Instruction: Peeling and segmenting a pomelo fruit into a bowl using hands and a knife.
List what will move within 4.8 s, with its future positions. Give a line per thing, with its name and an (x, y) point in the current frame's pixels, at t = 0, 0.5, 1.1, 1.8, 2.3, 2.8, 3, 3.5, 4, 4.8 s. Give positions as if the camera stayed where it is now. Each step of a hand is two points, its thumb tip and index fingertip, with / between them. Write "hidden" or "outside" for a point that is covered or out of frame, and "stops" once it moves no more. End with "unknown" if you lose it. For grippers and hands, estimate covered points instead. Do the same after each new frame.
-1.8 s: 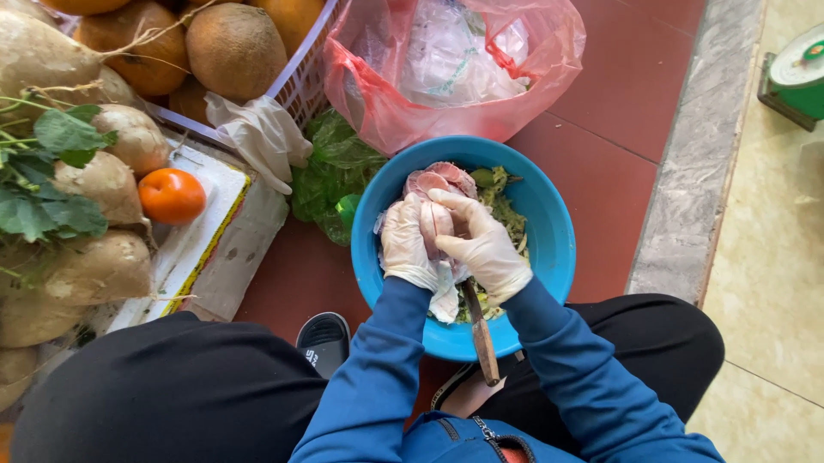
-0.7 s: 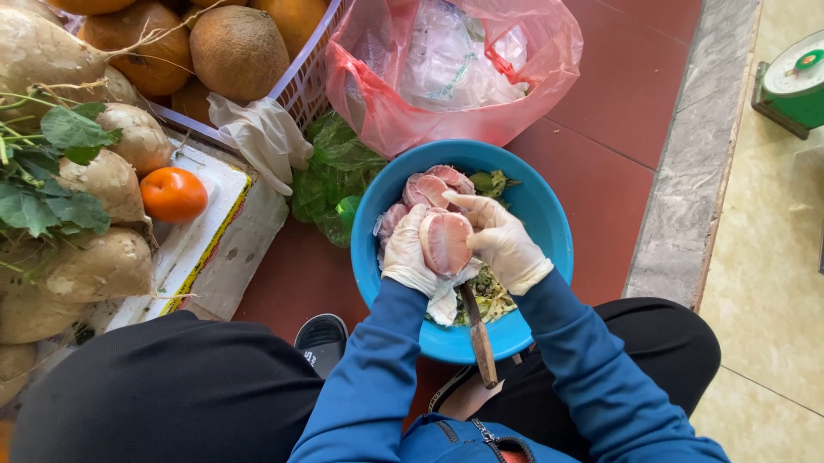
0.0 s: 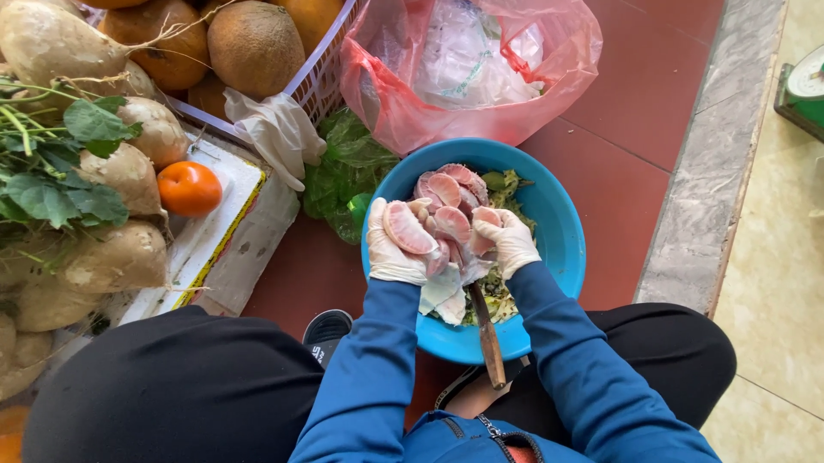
small pink pomelo wedge: (408, 229) (415, 232) (439, 233) (438, 231) (452, 235) (450, 232) (460, 227) (464, 231) (472, 240) (437, 245)
left hand: (379, 202)/(399, 208) (394, 213)/(399, 202) (430, 213)/(428, 194) (422, 201)/(416, 194) (454, 211)/(452, 194) (437, 206)/(447, 198) (456, 214)/(451, 216) (469, 241)/(458, 205) (457, 231)/(454, 205) (438, 231)/(429, 223)
right hand: (474, 216)/(483, 211) (451, 229)/(448, 198) (433, 211)/(437, 216) (431, 257)/(438, 193) (453, 217)/(455, 199) (441, 240)/(447, 195) (462, 236)/(465, 190) (467, 241)/(466, 178) (490, 238)/(491, 168) (495, 211)/(504, 205)

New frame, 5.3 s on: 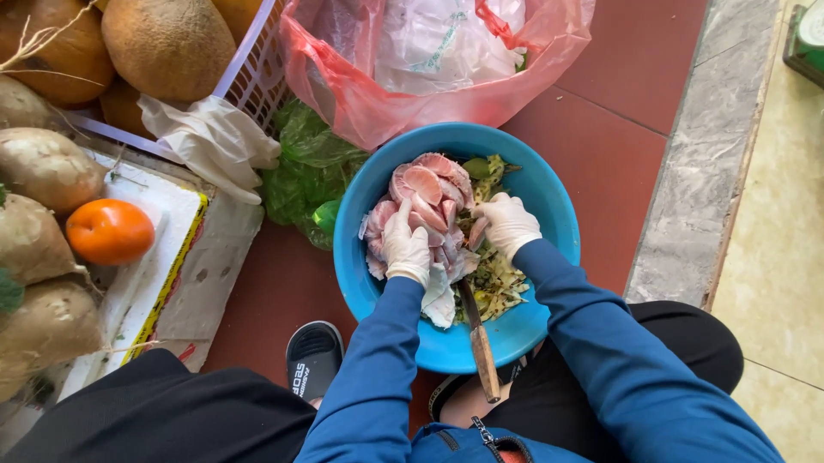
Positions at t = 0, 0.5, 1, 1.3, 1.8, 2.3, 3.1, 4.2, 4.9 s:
large peeled pomelo chunk: (382, 225) (382, 225) (382, 225) (381, 227) (391, 233) (387, 223) (466, 299) (484, 279) (491, 279)
single pink pomelo segment: (479, 230) (481, 233) (429, 183) (438, 191) stops
left hand: (425, 227)/(411, 200) (411, 231)/(404, 204) (396, 235)/(383, 217) (393, 254)/(381, 238) (410, 259)/(388, 244) (396, 262)/(380, 242) (441, 309)/(441, 241) (459, 242)/(421, 201) (454, 227)/(433, 202)
right hand: (491, 223)/(474, 214) (484, 234)/(485, 227) (435, 185)/(445, 153) (376, 212)/(373, 201) (381, 232)/(384, 208) (404, 243)/(389, 204) (513, 316)/(530, 214) (516, 278)/(507, 267) (512, 326)/(529, 251)

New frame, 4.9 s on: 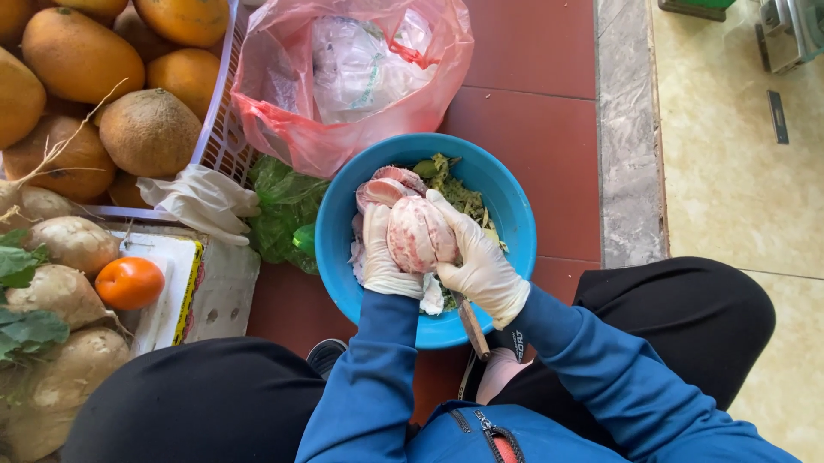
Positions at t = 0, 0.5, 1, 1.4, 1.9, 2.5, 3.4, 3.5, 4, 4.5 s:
large peeled pomelo chunk: (421, 234) (432, 237) (439, 239) (438, 234) (436, 235) (448, 225) (407, 245) (402, 250) (321, 249) (372, 226)
left hand: (382, 203)/(366, 191) (397, 205)/(364, 185) (417, 205)/(389, 179) (401, 207)/(401, 190) (399, 201)/(419, 186) (386, 205)/(412, 199) (384, 246)/(370, 215) (378, 251)/(365, 218) (258, 245)/(286, 219) (322, 208)/(325, 202)
right hand: (436, 261)/(429, 196) (445, 254)/(436, 188) (463, 212)/(464, 209) (448, 250)/(439, 175) (452, 259)/(439, 175) (446, 212)/(445, 191) (409, 215)/(411, 213) (402, 215)/(403, 212) (376, 230)/(382, 219) (358, 259)/(345, 209)

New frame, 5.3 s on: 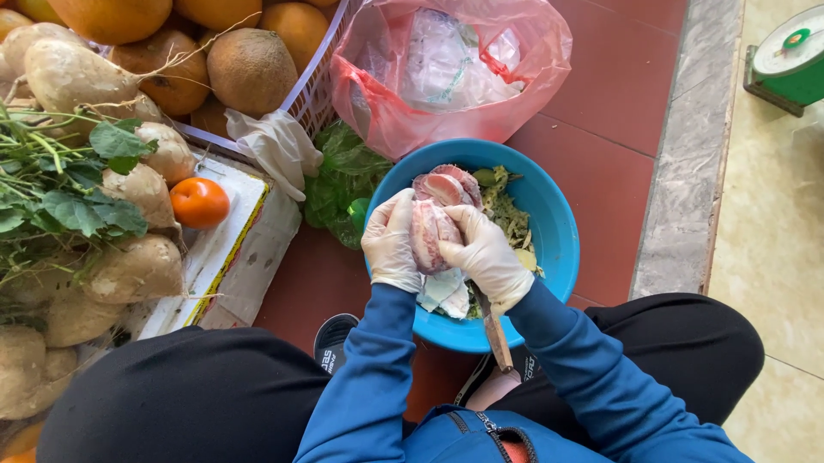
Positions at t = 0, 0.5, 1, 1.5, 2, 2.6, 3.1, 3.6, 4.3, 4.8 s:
large peeled pomelo chunk: (434, 235) (442, 236) (455, 246) (445, 239) (449, 244) (464, 244) (525, 266) (475, 235) (467, 236) (457, 230)
left hand: (408, 194)/(406, 188) (419, 196)/(414, 198) (438, 199)/(433, 208) (431, 199)/(430, 207) (414, 193)/(418, 197) (439, 202)/(454, 213) (518, 221)/(494, 213) (453, 209)/(450, 216) (452, 204)/(439, 203) (428, 199)/(430, 208)
right hand: (439, 234)/(439, 215) (452, 267)/(452, 188) (467, 243)/(460, 204) (447, 243)/(449, 181) (458, 246)/(457, 165) (456, 223)/(462, 210) (477, 216)/(480, 207) (491, 188)/(483, 177) (462, 230)/(463, 195) (469, 257)/(477, 183)

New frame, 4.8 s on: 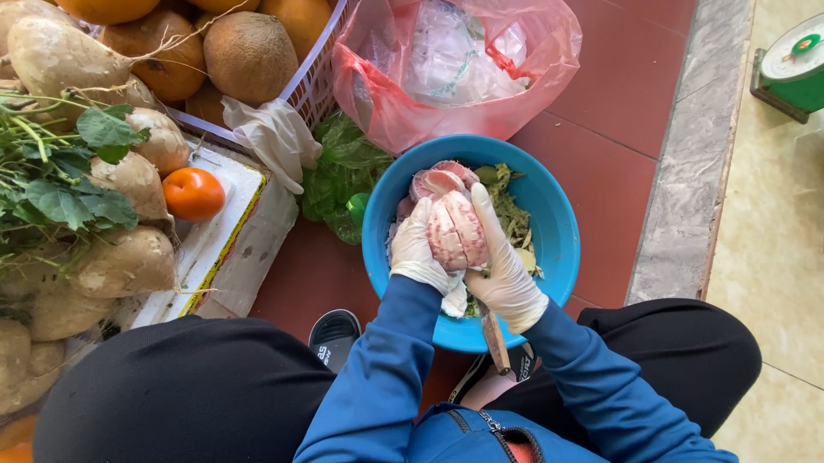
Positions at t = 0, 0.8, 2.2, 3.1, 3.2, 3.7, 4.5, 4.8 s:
large peeled pomelo chunk: (457, 231) (480, 249) (520, 272) (459, 235) (462, 235) (455, 231) (467, 238) (472, 243)
left hand: (428, 197)/(429, 206) (489, 221)/(477, 214) (507, 223)/(507, 232) (452, 203)/(444, 206) (447, 205)/(440, 205) (436, 201)/(428, 200) (457, 208)/(449, 204) (469, 206)/(462, 203)
right hand: (469, 261)/(482, 185) (486, 223)/(486, 215) (485, 225)/(485, 217) (463, 218)/(468, 206) (461, 213)/(461, 216) (448, 253)/(452, 212) (465, 224)/(464, 198) (475, 214)/(478, 203)

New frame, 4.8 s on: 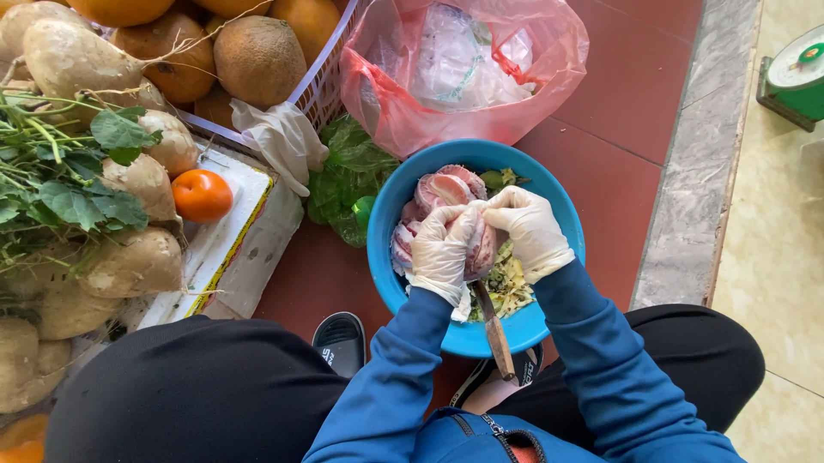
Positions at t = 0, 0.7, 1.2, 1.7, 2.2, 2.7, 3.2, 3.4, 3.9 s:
large peeled pomelo chunk: (478, 244) (465, 239) (473, 247) (517, 280) (459, 239) (466, 240) stops
left hand: (475, 207)/(468, 204) (444, 203)/(441, 210) (456, 216)/(451, 224) (512, 234)/(525, 244) (448, 216)/(444, 201) (448, 217)/(449, 201) (444, 212)/(443, 195) (451, 205)/(448, 192) (448, 209)/(442, 197)
right hand: (482, 216)/(485, 205) (462, 207)/(478, 164) (472, 220)/(477, 210) (486, 218)/(488, 219) (499, 196)/(500, 189) (459, 227)/(463, 218) (455, 257)/(463, 216) (462, 266)/(465, 200) (462, 252)/(460, 205)

